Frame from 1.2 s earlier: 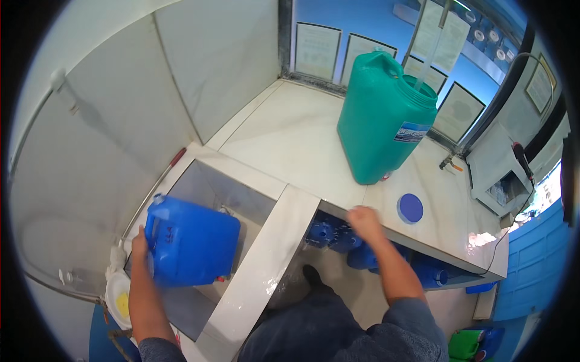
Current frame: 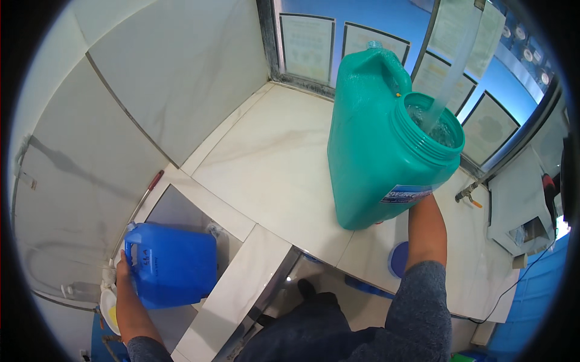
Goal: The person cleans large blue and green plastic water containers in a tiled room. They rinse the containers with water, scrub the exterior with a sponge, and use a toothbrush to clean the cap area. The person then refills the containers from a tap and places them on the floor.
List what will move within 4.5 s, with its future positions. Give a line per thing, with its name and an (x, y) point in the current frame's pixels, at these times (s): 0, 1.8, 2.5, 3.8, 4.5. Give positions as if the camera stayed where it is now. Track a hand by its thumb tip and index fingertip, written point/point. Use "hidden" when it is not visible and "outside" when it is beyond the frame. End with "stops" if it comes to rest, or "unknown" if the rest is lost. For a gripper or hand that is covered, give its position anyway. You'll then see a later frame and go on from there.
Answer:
blue plastic water container with red spigot: (172, 265) (176, 282) (168, 282) (169, 293) (184, 280)
blue screw cap with translucent insert: hidden (154, 271) (134, 267) (150, 303) (145, 308)
left hand: (121, 247)/(129, 259) (101, 310)/(102, 316) (139, 273)/(134, 259) (155, 318)/(145, 293) (160, 324)/(136, 295)
right hand: (405, 153)/(406, 152) (176, 264)/(171, 256) (160, 265)/(159, 256) (160, 296)/(157, 287) (160, 303)/(159, 298)

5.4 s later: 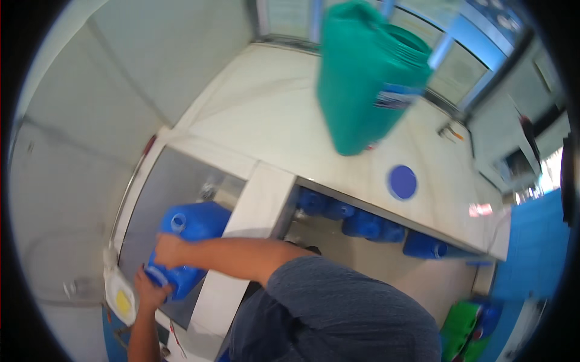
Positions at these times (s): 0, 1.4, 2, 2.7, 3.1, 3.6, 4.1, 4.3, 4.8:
blue plastic water container with red spigot: (188, 243) (175, 263) (174, 259) (172, 255) (173, 233) (175, 230) (173, 226) (171, 228) (187, 198)
blue screw cap with translucent insert: (156, 277) (197, 326) stops
left hand: (173, 291)/(144, 266) (208, 329)/(191, 324) (115, 310)/(116, 315) (106, 299)/(105, 300) (145, 214)/(149, 214) (137, 210)/(144, 209) (156, 213)/(150, 208) (146, 214)/(128, 204) (141, 215)/(140, 212)
right hand: (174, 271)/(169, 263) (172, 257)/(159, 250) (171, 251)/(159, 241) (163, 243)/(156, 232) (154, 232)/(148, 221) (151, 226)/(147, 215) (154, 215)/(157, 202) (157, 201)/(165, 187) (231, 136)/(232, 143)

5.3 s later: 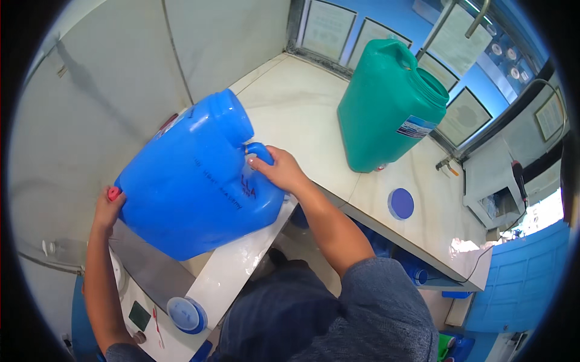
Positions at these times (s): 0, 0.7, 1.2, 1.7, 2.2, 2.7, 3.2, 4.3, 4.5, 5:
blue plastic water container with red spigot: (198, 181) (144, 196) (146, 201) (142, 197) (197, 160) (204, 166) (179, 198) (167, 237) (167, 233) (164, 232)
left hand: (124, 195)/(119, 193) (81, 168)/(83, 172) (84, 184)/(79, 179) (84, 182)/(72, 170) (128, 194)/(122, 190) (130, 194)/(119, 195) (126, 198)/(111, 196) (143, 244)/(136, 247) (140, 236)/(134, 241) (158, 220)/(140, 215)
right hand: (249, 159)/(253, 158) (204, 191)/(208, 188) (201, 203)/(204, 201) (205, 197)/(205, 195) (253, 103)/(261, 106) (259, 111)/(271, 117) (186, 172)/(195, 159) (124, 201)/(126, 200) (114, 202)/(114, 202) (110, 204)/(112, 203)

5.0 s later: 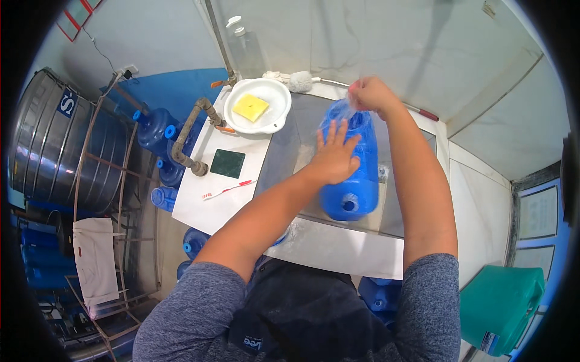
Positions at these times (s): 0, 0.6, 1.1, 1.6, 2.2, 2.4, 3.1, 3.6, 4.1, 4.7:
blue plastic water container with red spigot: (350, 167) (344, 167) (367, 73) (340, 137) (401, 125) (391, 142) (345, 164) (345, 164) (357, 61) (391, 123)
left hand: (360, 158)/(352, 132) (348, 156)/(330, 135) (283, 130)/(300, 140) (238, 110)/(246, 116) (293, 106)/(296, 78) (320, 114)/(323, 84) (349, 171)/(323, 144) (354, 170)/(334, 144) (264, 112)/(301, 126) (279, 84)/(298, 80)
right hand: (349, 93)/(348, 94) (357, 155)/(355, 135) outside (388, 155)/(376, 155) (434, 171)/(420, 168) (459, 164)/(451, 160) (344, 107)/(343, 100) (356, 158)/(355, 136) outside (386, 174)/(372, 172)

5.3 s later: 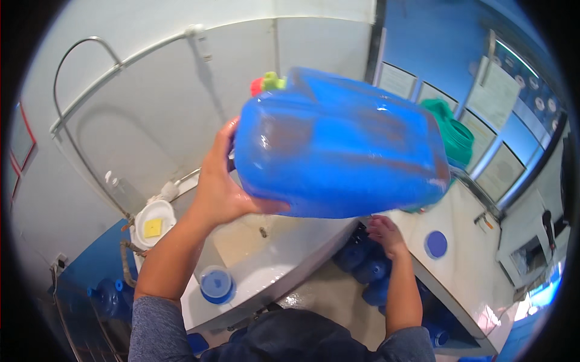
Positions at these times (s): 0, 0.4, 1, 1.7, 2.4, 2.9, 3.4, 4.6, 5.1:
blue plastic water container with red spigot: (340, 149) (433, 277) (466, 297) (495, 280) (497, 280) (497, 276) (500, 279) (498, 279) (496, 286)
left hand: (285, 204)/(250, 120) (415, 314)/(467, 272) (457, 314)/(499, 304) (479, 270)/(504, 287) (479, 269)/(504, 287) (480, 271)/(505, 287) (484, 274)/(507, 290) (481, 277)/(506, 288) (480, 281)/(506, 288)
right hand: (375, 222)/(372, 218) (449, 284)/(446, 276) (477, 314)/(475, 307) (510, 295)/(506, 293) (512, 295)/(517, 288) (520, 309)/(516, 299) (522, 305)/(517, 297) (521, 314)/(522, 301) (520, 310)/(521, 295)

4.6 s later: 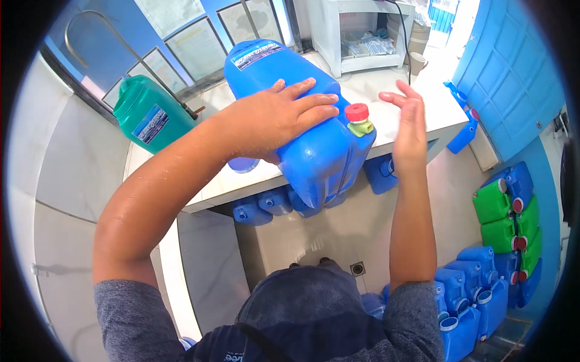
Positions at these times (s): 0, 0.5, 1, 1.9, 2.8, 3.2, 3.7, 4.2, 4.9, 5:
blue plastic water container with red spigot: (299, 122) (308, 129) (300, 151) (110, 301) (132, 307) (132, 307) (135, 307) (134, 309) (130, 305) (127, 305)
left hand: (273, 149)/(329, 112) (277, 153)/(329, 111) (272, 188)/(301, 152) (129, 308)/(103, 308) (129, 303)/(120, 317) (134, 302)/(121, 311) (137, 303)/(124, 312) (129, 305)/(122, 318) (139, 306)/(115, 303) (137, 307)/(113, 303)
right hand: (407, 104)/(393, 85) (395, 104)/(383, 81) (398, 181)/(368, 175) (70, 299)/(71, 302) (103, 311)/(105, 312) (113, 310)/(114, 305) (108, 303)/(108, 303) (106, 314)/(108, 314) (100, 304)/(105, 295) (100, 301)/(105, 293)

